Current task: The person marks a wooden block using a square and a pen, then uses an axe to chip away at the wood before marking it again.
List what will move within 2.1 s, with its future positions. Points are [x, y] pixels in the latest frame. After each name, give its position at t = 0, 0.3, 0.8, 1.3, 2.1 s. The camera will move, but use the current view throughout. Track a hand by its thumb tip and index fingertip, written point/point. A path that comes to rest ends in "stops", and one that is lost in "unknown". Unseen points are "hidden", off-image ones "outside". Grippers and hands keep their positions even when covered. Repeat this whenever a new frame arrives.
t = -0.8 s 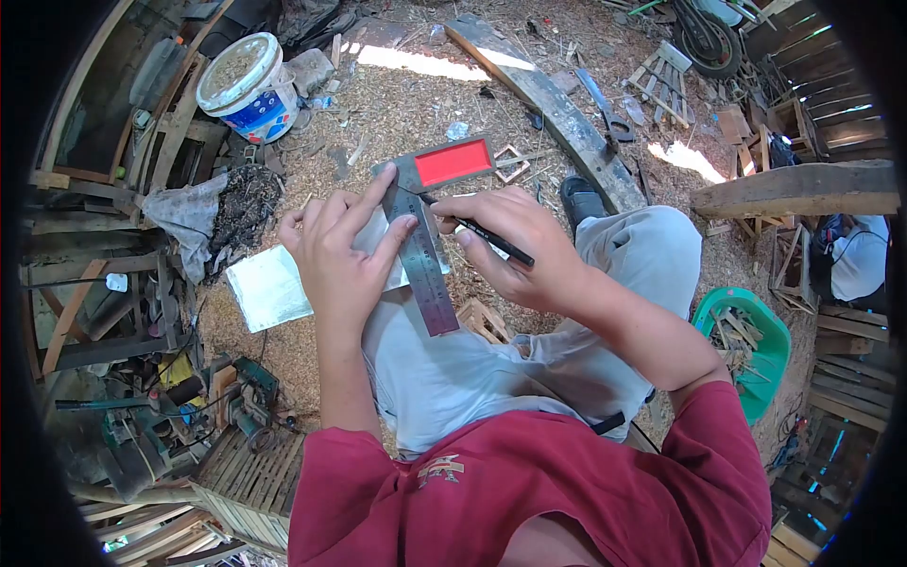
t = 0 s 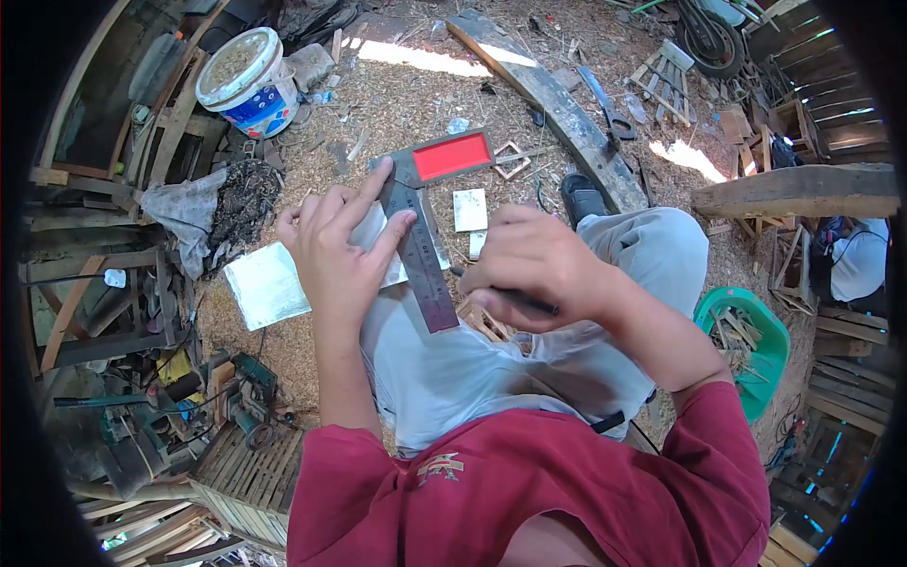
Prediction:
black pen: [507, 291] [484, 293] [501, 270] [496, 253] [479, 283]
right hand: [474, 304]/[480, 293] [467, 299]/[459, 286] [472, 262]/[464, 254] [458, 275]/[476, 264] [443, 314]/[469, 300]

